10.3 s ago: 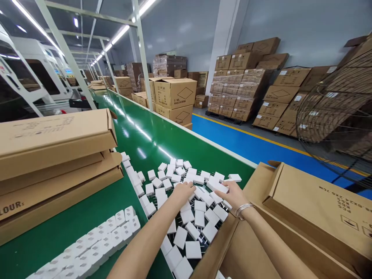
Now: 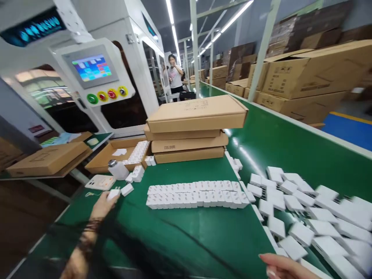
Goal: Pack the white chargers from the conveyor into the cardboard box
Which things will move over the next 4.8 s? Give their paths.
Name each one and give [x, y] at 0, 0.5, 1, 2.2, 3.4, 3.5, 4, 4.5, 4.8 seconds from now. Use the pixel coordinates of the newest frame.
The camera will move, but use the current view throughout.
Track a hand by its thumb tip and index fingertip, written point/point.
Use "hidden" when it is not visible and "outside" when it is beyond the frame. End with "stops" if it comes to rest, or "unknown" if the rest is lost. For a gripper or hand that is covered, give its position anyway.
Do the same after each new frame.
pair of white USB chargers: hidden hidden hidden hidden hidden [339, 270] [346, 260] outside outside

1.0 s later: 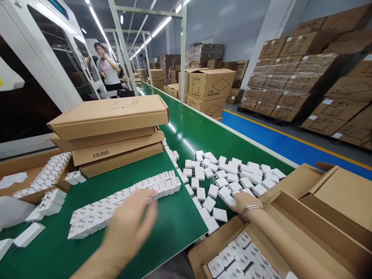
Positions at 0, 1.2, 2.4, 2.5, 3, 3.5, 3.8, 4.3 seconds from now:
pair of white USB chargers: hidden hidden hidden [231, 204] [230, 197] [252, 232] [255, 238] [243, 221]
white USB charger: hidden hidden hidden hidden [254, 202] [267, 248] [271, 252] [279, 237]
left hand: [171, 206]/[176, 202] [262, 222]/[265, 233] unknown
right hand: [228, 202]/[230, 200] [282, 268]/[278, 244] [255, 208]/[251, 208] [239, 199]/[240, 199] [250, 208]/[247, 199] [264, 251]/[257, 227] [266, 252]/[262, 227] [272, 242]/[273, 239]

